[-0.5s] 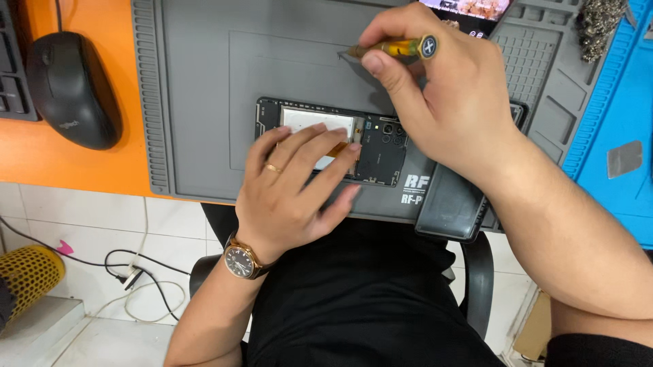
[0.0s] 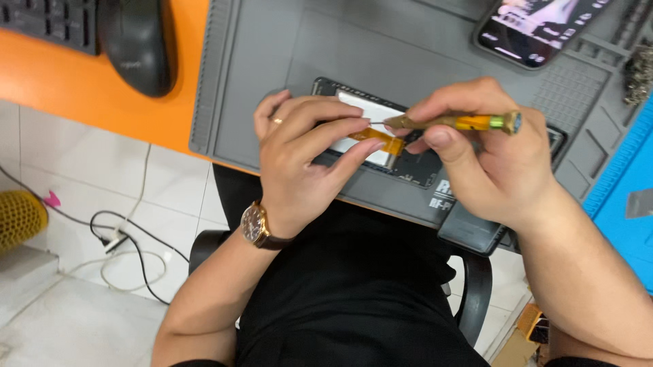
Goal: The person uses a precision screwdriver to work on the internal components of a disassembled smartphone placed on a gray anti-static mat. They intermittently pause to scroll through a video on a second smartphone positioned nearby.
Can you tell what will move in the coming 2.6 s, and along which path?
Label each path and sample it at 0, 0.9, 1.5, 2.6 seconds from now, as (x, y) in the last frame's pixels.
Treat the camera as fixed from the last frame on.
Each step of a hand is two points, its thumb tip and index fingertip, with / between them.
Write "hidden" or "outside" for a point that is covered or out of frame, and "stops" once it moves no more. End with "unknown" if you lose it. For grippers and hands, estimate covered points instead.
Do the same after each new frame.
gold and orange precision screwdriver: (452, 122) (457, 140) (450, 146) (460, 163)
left hand: (381, 136)/(368, 128) (373, 133)/(369, 144) (410, 177)/(389, 138) (373, 205)/(396, 180)
right hand: (434, 131)/(422, 112) (439, 149)/(419, 130) (421, 142)/(431, 145) (427, 166)/(460, 158)

